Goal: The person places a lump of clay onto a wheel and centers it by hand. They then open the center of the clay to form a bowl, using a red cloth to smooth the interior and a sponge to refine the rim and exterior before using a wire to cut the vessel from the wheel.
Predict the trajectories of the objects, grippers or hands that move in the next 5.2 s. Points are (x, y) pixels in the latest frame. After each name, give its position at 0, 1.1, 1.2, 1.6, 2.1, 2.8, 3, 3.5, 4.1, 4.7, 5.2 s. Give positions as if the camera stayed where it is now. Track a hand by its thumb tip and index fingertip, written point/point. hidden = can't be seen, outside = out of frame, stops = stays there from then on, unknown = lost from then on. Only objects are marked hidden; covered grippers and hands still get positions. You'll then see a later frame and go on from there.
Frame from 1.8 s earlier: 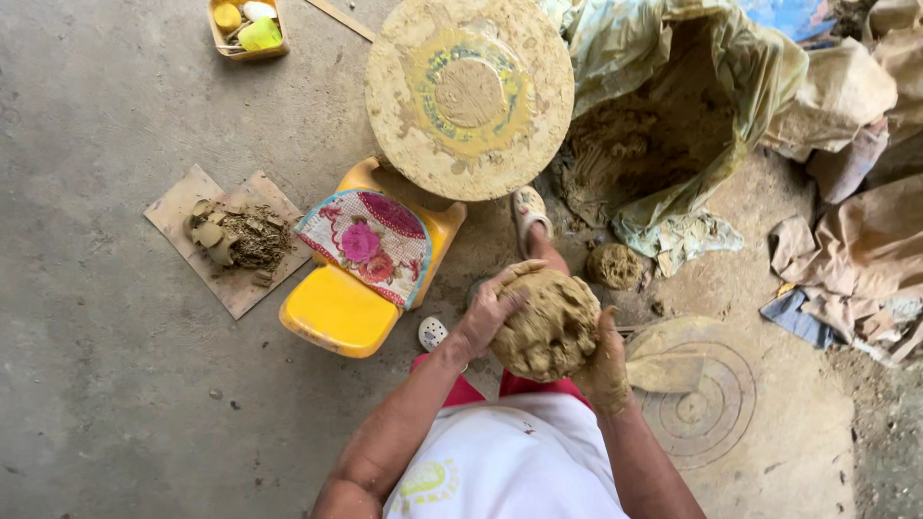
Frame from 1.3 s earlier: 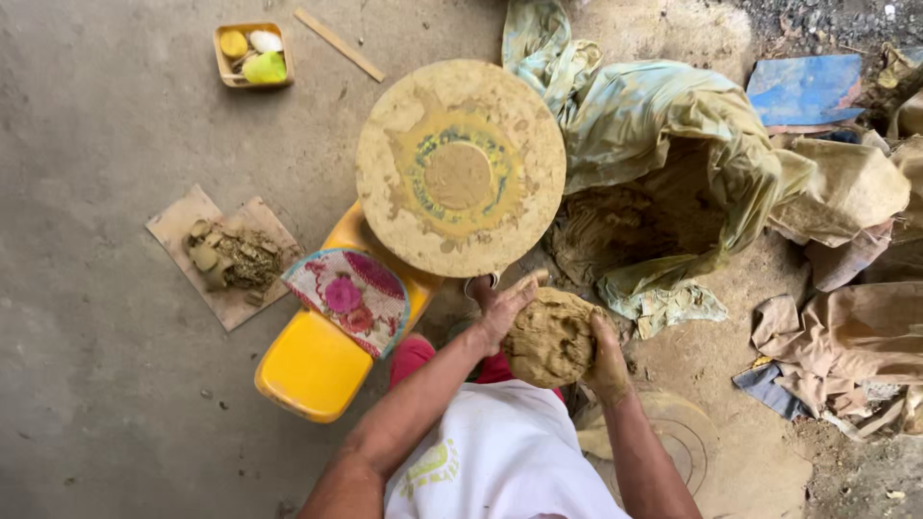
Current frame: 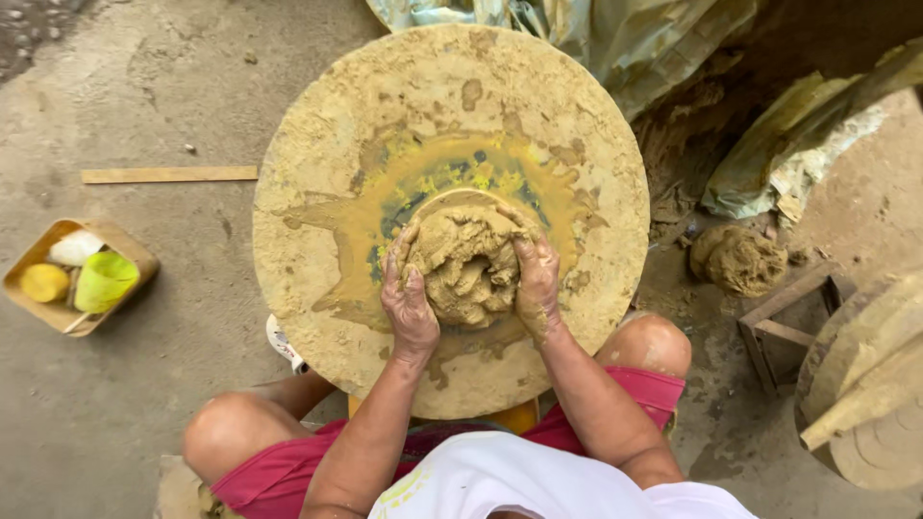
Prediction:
large lump of clay: (466, 264) (428, 311) (428, 311) (416, 304) (414, 280) (412, 317) (412, 317) (417, 291) (440, 261) (441, 270) (442, 275)
clay-covered pottery wheel: (451, 222) (451, 222) (451, 222) (451, 222) (451, 222) (392, 289) (390, 334) (390, 334) (423, 254) (435, 270) (446, 260)
left hand: (417, 267)/(413, 231) (343, 372)/(309, 335) (385, 346)/(321, 295) (388, 273)/(379, 228) (385, 257)/(377, 217) (276, 283)/(239, 274) (323, 284)/(276, 245) (432, 279)/(415, 223) (311, 295)/(267, 288) (291, 274)/(266, 261) (332, 352)/(333, 329)
right hand: (517, 234)/(504, 207) (707, 431)/(720, 430) (671, 408)/(677, 405) (453, 271)/(476, 228) (443, 224)/(464, 181) (556, 208)/(557, 164) (506, 217)/(511, 194) (431, 240)/(428, 207) (462, 177)/(473, 125) (445, 201)/(452, 169) (429, 220)/(446, 171)

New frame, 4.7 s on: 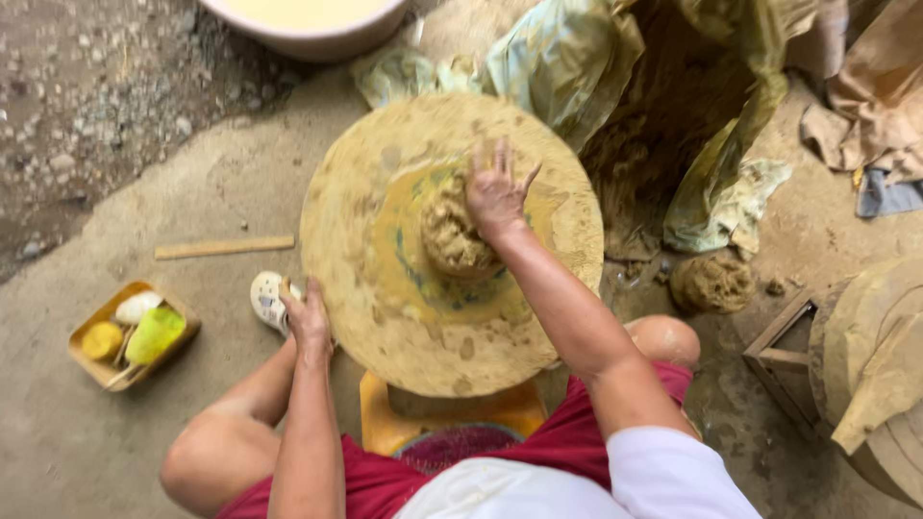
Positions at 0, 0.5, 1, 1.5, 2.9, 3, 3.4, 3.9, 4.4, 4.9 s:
large lump of clay: (459, 231) (461, 234) (452, 238) (454, 238) (466, 223) (464, 213) (461, 213) (467, 209) (459, 212) (458, 209)
clay-covered pottery wheel: (451, 245) (459, 240) (450, 246) (453, 245) (453, 240) (451, 231) (454, 235) (461, 227) stops
left hand: (316, 279)/(289, 278) (356, 358)/(354, 346) (355, 367)/(362, 350) (363, 359)/(376, 347) (338, 294)/(304, 285) (347, 304)/(310, 301) (322, 246)/(283, 241) (367, 301)/(329, 304) (341, 286)/(312, 289) (350, 302)/(320, 306)
right hand: (454, 173)/(457, 146) (443, 189)/(452, 148) (432, 165)/(442, 132) (453, 178)/(447, 153) (475, 207)/(512, 169) (473, 214)/(508, 172) (470, 214)/(500, 158) (483, 198)/(481, 156) (473, 209)/(500, 170) (466, 210)/(511, 154)

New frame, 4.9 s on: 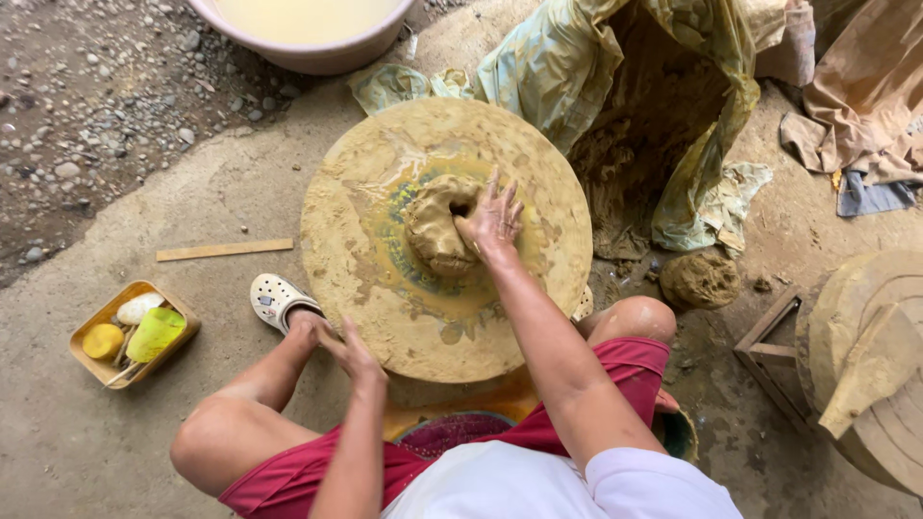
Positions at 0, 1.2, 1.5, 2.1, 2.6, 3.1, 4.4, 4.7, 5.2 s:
large lump of clay: (447, 223) (447, 236) (447, 236) (446, 236) (444, 240) (443, 238) (459, 251) (455, 247) (454, 260)
clay-covered pottery wheel: (446, 239) (444, 246) (444, 246) (441, 248) (441, 249) (439, 248) (449, 258) (444, 253) (444, 272)
left hand: (346, 317)/(317, 323) (367, 358)/(357, 357) (334, 338)/(326, 334) (334, 346)/(320, 345) (406, 361)/(398, 357) (360, 365)/(359, 360) (330, 323)/(313, 315) (322, 310)/(308, 302) (307, 306)/(303, 299)
right hand: (455, 224)/(495, 171) (459, 222)/(467, 180) (446, 232)/(490, 175) (446, 234)/(479, 171) (454, 224)/(461, 177) (456, 223)/(461, 187) (466, 197)/(471, 209) (473, 199)/(488, 210) (481, 222)/(480, 224)

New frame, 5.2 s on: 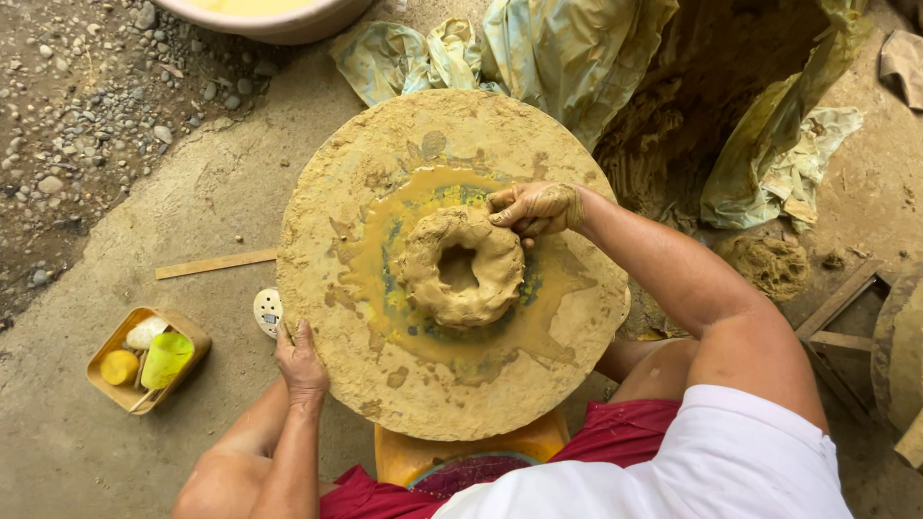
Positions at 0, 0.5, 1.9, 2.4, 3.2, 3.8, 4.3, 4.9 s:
large lump of clay: (460, 267) (454, 268) (459, 252) (473, 244) stops
clay-covered pottery wheel: (453, 265) (450, 266) (450, 251) (461, 248) stops
small piece of clay: hidden hidden (525, 218) (546, 336) (515, 437) (515, 431) (505, 416) (507, 420)
left hand: (302, 320)/(299, 307) (289, 292)/(295, 293) (293, 264)/(291, 268) (346, 321)/(330, 306) (503, 449)/(508, 432) (514, 448)/(511, 436) (503, 440)/(490, 400) (501, 438)/(486, 406)
right hand: (491, 219)/(490, 218) (498, 238)/(488, 230) (518, 237)/(508, 219) (538, 341)/(532, 333) (518, 427)/(512, 409) (520, 425)/(512, 409) (513, 428)/(511, 396) (510, 427)/(502, 395)

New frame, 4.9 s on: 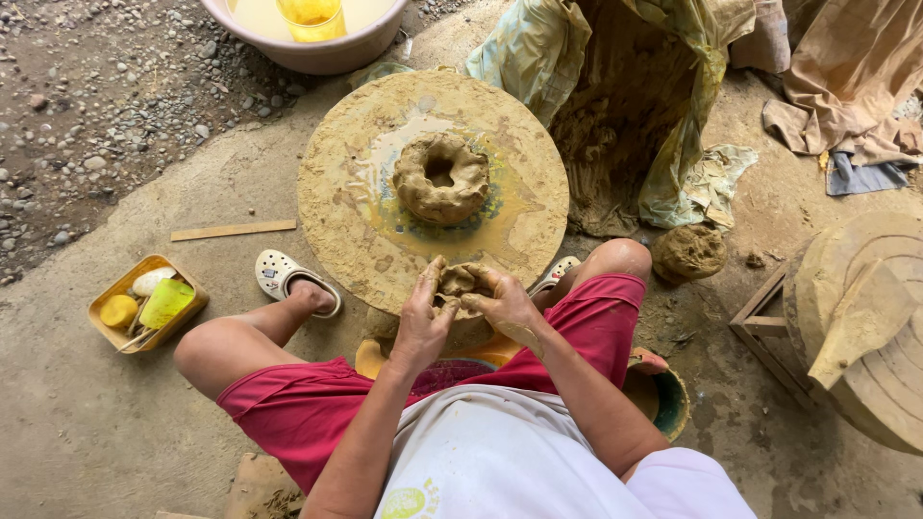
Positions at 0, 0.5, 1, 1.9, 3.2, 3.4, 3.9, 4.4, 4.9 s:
small piece of clay: (459, 284) (461, 282) (457, 291) (452, 274) (447, 289) (440, 278) (455, 291) (469, 282) (446, 298)
left hand: (453, 295)/(441, 260) (445, 287)/(445, 268) (455, 297)/(454, 273) (442, 289)/(439, 264) (443, 292)/(442, 279) (433, 288)/(430, 267) (452, 306)/(455, 276) (447, 307)/(438, 272) (449, 309)/(442, 274)
right hand: (461, 295)/(456, 273) (464, 281)/(459, 270) (460, 299)/(455, 290) (468, 275)/(442, 270) (454, 295)/(445, 282) (450, 299)/(445, 258) (471, 292)/(457, 276) (464, 286)/(459, 280) (456, 298)/(453, 284)

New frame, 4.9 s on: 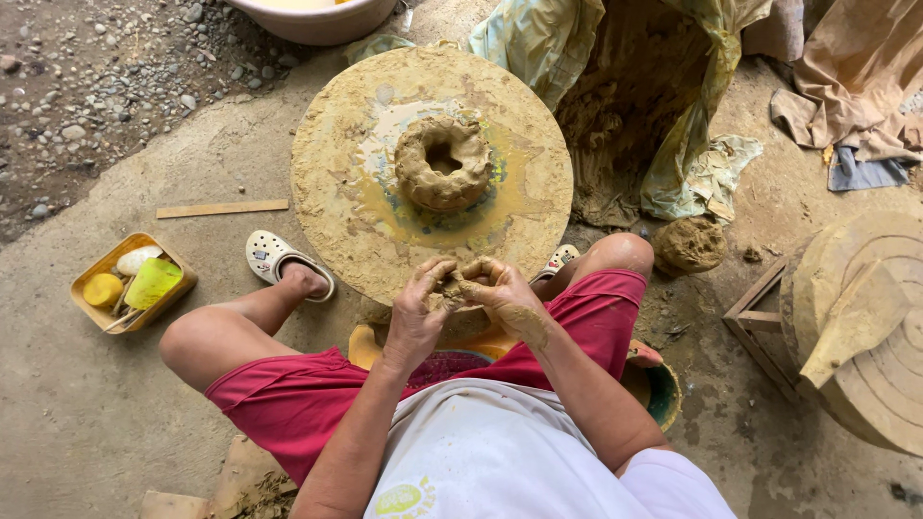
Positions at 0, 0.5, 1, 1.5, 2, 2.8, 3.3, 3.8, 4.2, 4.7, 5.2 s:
small piece of clay: (453, 287) (460, 277) (499, 210) (511, 203) (517, 191) (473, 195) (473, 204) (474, 197) hidden hidden hidden
left hand: (457, 299)/(450, 262) (443, 288)/(447, 253) (404, 259)/(370, 235) (327, 232)/(294, 216) (311, 251)/(295, 256) (302, 215)/(285, 217) (303, 218)/(284, 221) (304, 223)/(288, 225) (327, 255)/(295, 274) (307, 203)/(279, 198) (355, 289)/(329, 299)
right hand: (463, 287)/(460, 272) (465, 284)/(460, 258) (508, 215)/(503, 205) (515, 194)/(513, 190) (516, 189)/(518, 181) (470, 197)/(473, 197) (467, 207)/(472, 199) (462, 198)/(473, 193) (467, 189)/(490, 174) (437, 178)/(467, 134) (458, 170)/(451, 142)

